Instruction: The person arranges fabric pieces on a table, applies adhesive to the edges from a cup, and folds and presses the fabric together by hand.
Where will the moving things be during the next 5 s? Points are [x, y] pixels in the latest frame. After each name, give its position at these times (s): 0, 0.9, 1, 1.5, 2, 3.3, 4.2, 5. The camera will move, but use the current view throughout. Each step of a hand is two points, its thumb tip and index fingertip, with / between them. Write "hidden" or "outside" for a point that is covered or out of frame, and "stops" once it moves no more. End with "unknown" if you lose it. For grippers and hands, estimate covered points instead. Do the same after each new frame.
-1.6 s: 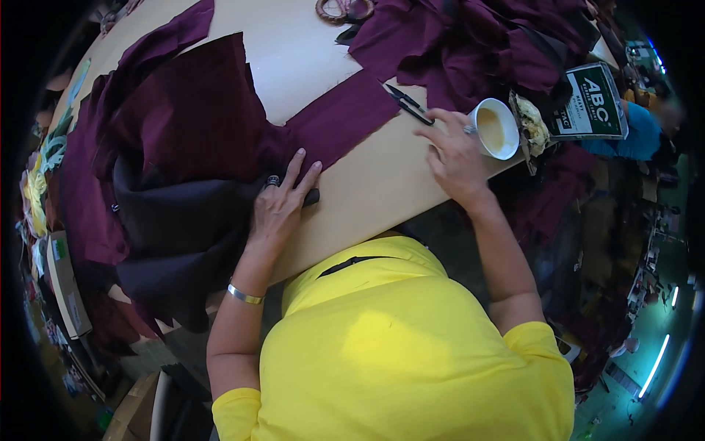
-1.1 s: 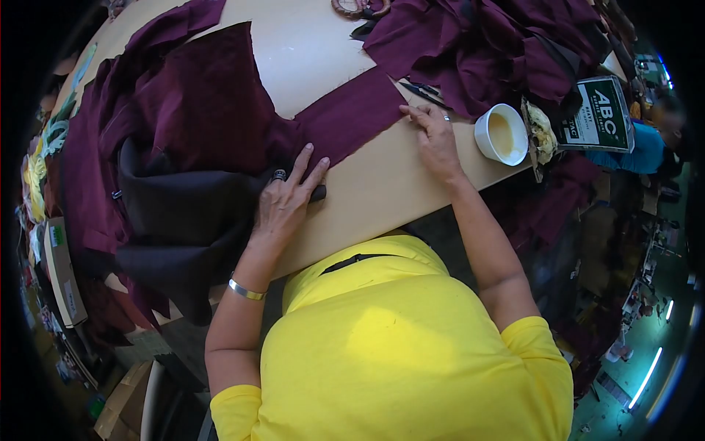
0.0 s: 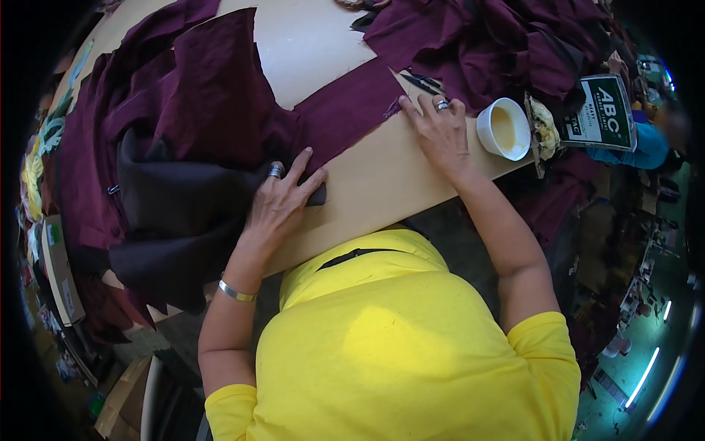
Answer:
left hand: [289, 192]/[321, 168] [288, 195]/[307, 182] [288, 195]/[307, 182] [292, 194]/[309, 180] [289, 193]/[307, 178] [293, 195]/[308, 181] [289, 199]/[303, 182] [291, 199]/[298, 187]
right hand: [419, 119]/[405, 98] [396, 138]/[372, 113] [392, 143]/[369, 118] [395, 150]/[372, 128] [500, 163]/[506, 134] [355, 174]/[341, 146] [356, 165]/[335, 140] [331, 181]/[306, 170]

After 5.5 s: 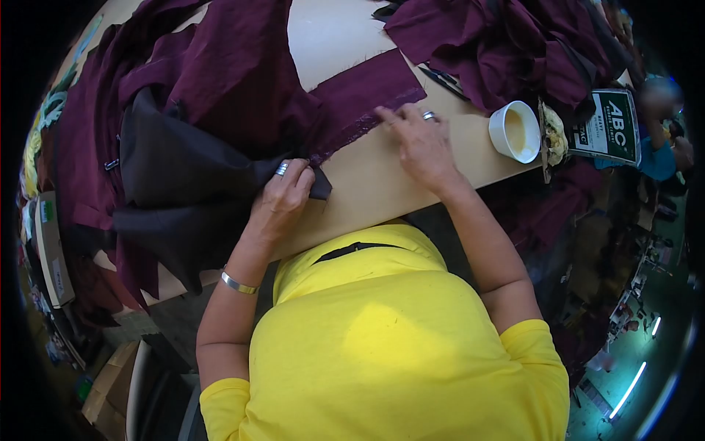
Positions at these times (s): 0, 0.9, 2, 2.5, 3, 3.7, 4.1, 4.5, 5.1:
maroon fabric piece with black lining: [231, 130] [230, 122] [218, 132] [264, 88] [203, 120] [176, 135] [138, 145] [154, 154] [199, 142]
glue-crusted cardboard piece: [553, 136] [553, 136] [529, 130] stops
left hand: [299, 184]/[309, 171] [289, 187]/[311, 161] [284, 212]/[281, 169] [336, 131]/[337, 116] [170, 161]/[178, 150] [250, 125]/[249, 96] [129, 202]/[123, 191] [145, 193]/[137, 176] [162, 259]/[167, 225]
right hand: [402, 140]/[379, 112] [465, 101]/[460, 70] [532, 139]/[571, 112] [418, 67]/[440, 9] [379, 84]/[376, 30] [306, 87]/[295, 39] [243, 113]/[251, 30] [211, 116]/[186, 52] [374, 99]/[364, 62]

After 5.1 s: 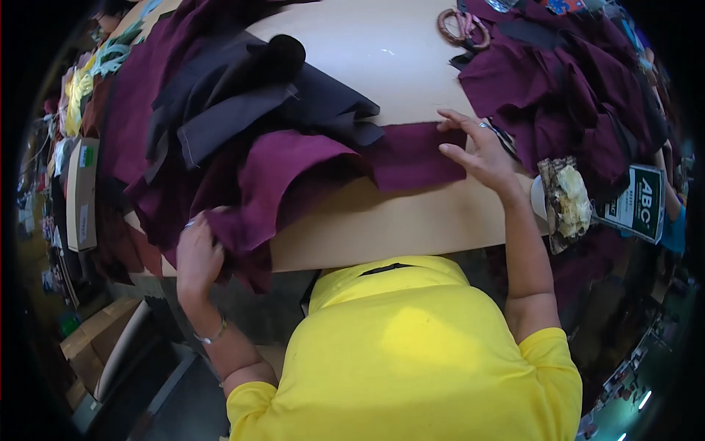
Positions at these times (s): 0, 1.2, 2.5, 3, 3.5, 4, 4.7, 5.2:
maroon fabric piece with black lining: [270, 143] [272, 118] [286, 118] [287, 97] [292, 101] [299, 97] stops
left hand: [209, 242]/[221, 213] [318, 167]/[324, 144] [351, 132]/[346, 128] [329, 111]/[337, 91] [366, 120]/[357, 91] [373, 148]/[374, 136] [381, 169]/[395, 154] [378, 174]/[400, 158]
right hand: [442, 148]/[440, 111] [394, 70]/[360, 25] [382, 83]/[380, 34] [390, 83]/[383, 33] [397, 77]/[382, 30] [397, 97]/[399, 55] [431, 131]/[444, 91] [436, 144]/[453, 106]

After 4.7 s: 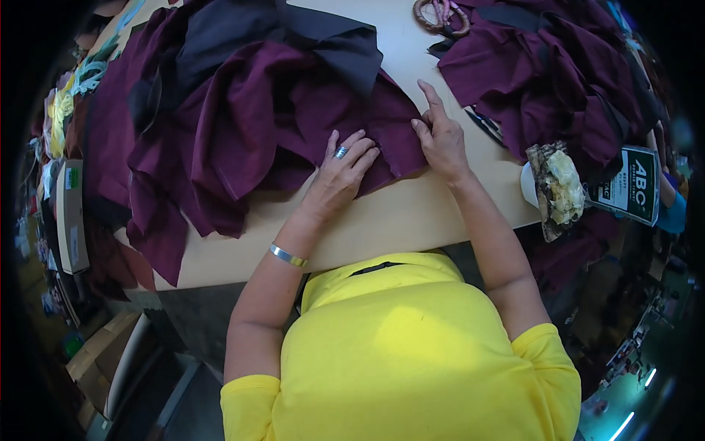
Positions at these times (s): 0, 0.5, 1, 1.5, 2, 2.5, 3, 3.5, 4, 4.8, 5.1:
left hand: [362, 166]/[376, 150] [360, 172]/[381, 154] [361, 175]/[383, 160] [362, 178]/[387, 162] [371, 185]/[398, 171] [362, 163]/[385, 143] [363, 170]/[392, 152] [355, 145]/[376, 127] [358, 148]/[383, 130] [352, 147]/[372, 126] [358, 149]/[377, 128]
right hand: [412, 123]/[423, 81] [418, 136]/[433, 95] [423, 137]/[426, 100] [427, 138]/[424, 108] [428, 140]/[423, 112] [413, 118]/[408, 87] [419, 114]/[412, 88] [416, 112]/[411, 83] [411, 97]/[404, 69] [398, 97]/[390, 67] [408, 95]/[400, 65]

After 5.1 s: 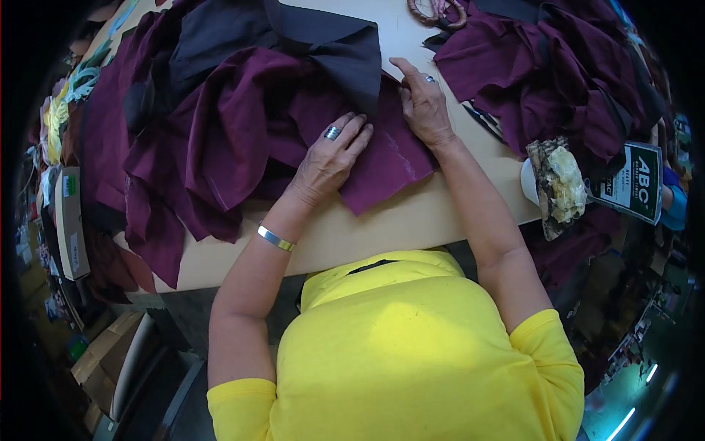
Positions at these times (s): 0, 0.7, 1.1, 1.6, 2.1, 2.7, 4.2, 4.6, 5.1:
maroon fabric piece with black lining: [275, 108] [276, 108] [279, 107] [280, 109] [277, 108] [276, 105] [277, 102] [276, 97] [289, 100]
left hand: [352, 148]/[370, 126] [356, 148]/[376, 129] [345, 136]/[361, 111] [356, 140]/[373, 120] [385, 178]/[405, 164] [342, 128]/[362, 101] [347, 94]/[364, 81] [342, 58]/[328, 41] [327, 7]/outside
right hand: [403, 91]/[393, 60] [402, 93]/[393, 62] [401, 77]/[390, 42] [400, 80]/[391, 47] [401, 81]/[390, 50] [397, 65]/[393, 39] [380, 121]/[368, 107] [382, 142]/[369, 129] [391, 146]/[374, 136]

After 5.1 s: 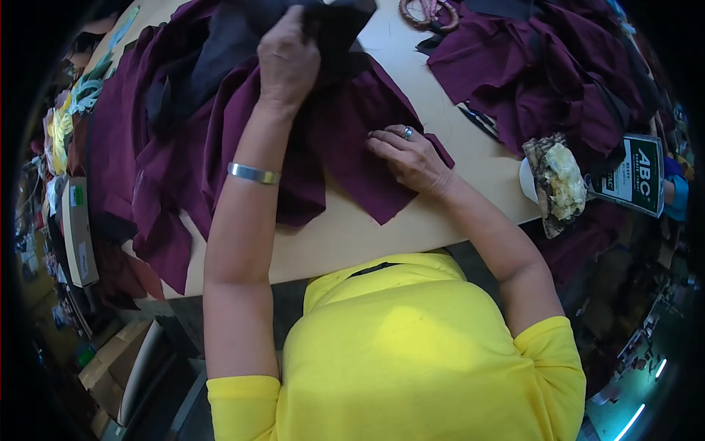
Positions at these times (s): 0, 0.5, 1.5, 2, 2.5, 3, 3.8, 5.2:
maroon fabric piece with black lining: [286, 110] [284, 108] [273, 117] [267, 125] [277, 124] [284, 125] [280, 128] [281, 130]
left hand: [317, 19]/[314, 10] [313, 143]/[316, 112] [293, 146]/[320, 126] [338, 150]/[358, 140] [332, 96]/[332, 83] [331, 131]/[348, 122] [338, 152]/[355, 128] [339, 129]/[348, 116]
right hand: [388, 151]/[370, 142] [379, 63]/[390, 38] [340, 62]/[333, 30] [393, 114]/[399, 87] [379, 143]/[369, 124] [379, 129]/[361, 106] [374, 84]/[386, 46] [369, 146]/[356, 132]

